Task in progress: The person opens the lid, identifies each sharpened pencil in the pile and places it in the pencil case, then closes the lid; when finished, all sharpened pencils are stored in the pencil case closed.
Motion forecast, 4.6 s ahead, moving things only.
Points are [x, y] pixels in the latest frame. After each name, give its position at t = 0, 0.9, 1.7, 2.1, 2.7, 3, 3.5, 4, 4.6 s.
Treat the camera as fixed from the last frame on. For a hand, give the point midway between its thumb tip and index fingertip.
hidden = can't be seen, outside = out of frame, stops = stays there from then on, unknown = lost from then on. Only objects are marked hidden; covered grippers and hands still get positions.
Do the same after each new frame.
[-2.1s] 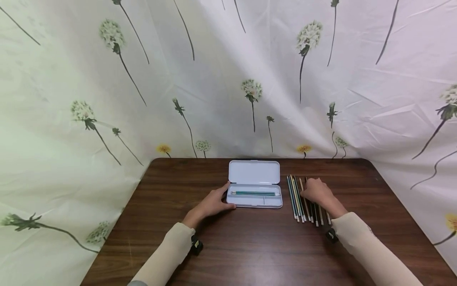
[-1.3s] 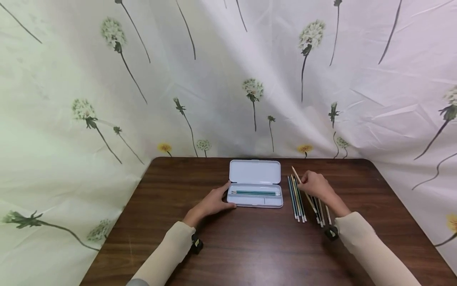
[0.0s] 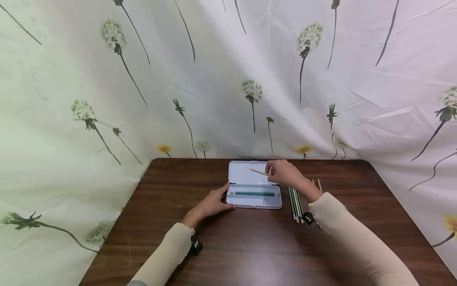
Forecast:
yellow pencil: [273, 176] [257, 185] [253, 190] stops
right hand: [259, 176] [244, 184] [240, 189] [242, 190] [250, 181] [267, 175] [285, 178] [287, 189] [293, 193]

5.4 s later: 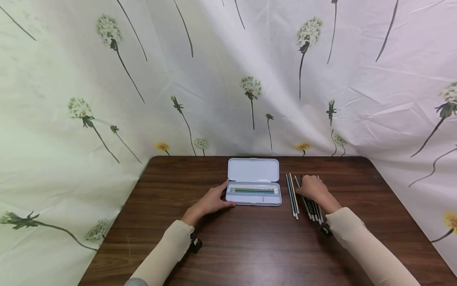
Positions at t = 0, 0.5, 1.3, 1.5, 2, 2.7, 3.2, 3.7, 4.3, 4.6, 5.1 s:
green pencil: [303, 197] [302, 192] [294, 180] [285, 176] [270, 172] [259, 174] [254, 181] [252, 185] stops
right hand: [293, 191] [291, 189] [281, 177] [273, 174] [257, 172] [246, 175] [244, 181] [241, 185] [244, 184] [248, 182] [266, 175]

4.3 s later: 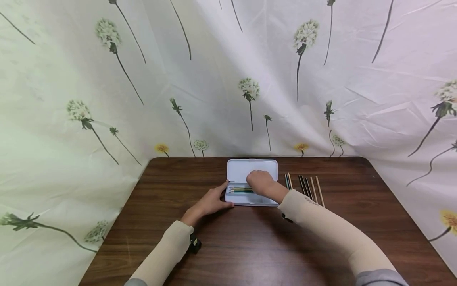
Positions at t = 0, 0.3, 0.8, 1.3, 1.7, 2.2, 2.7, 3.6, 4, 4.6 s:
tan wooden pencil: [293, 195] [293, 195] [293, 195] [293, 195] [293, 195] [296, 193] [298, 194] [297, 187] [293, 180] [280, 176]
right hand: [243, 185] [247, 183] [265, 176] [281, 179] [283, 188] [289, 192] [290, 193] [289, 188] [285, 181] [271, 177]

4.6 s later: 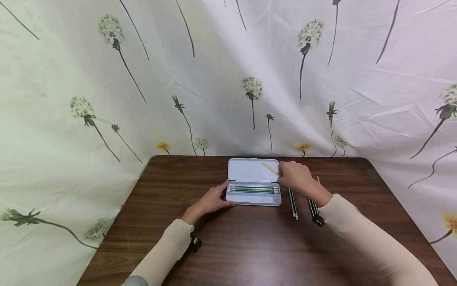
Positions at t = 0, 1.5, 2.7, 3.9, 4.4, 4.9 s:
tan wooden pencil: [281, 176] [254, 185] stops
teal pencil: [291, 197] [291, 197] [291, 197] [293, 196] [298, 196] [300, 194]
right hand: [272, 177] [246, 183] [268, 180] [284, 192] [290, 194] [292, 192]

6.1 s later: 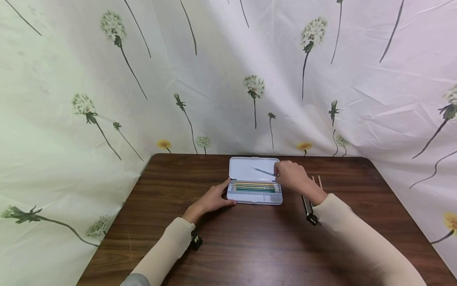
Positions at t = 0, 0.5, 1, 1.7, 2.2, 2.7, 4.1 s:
teal pencil: [274, 176] [258, 181] [254, 185] stops
right hand: [268, 177] [250, 181] [246, 185] [246, 184] [251, 168] [251, 154] [243, 164]

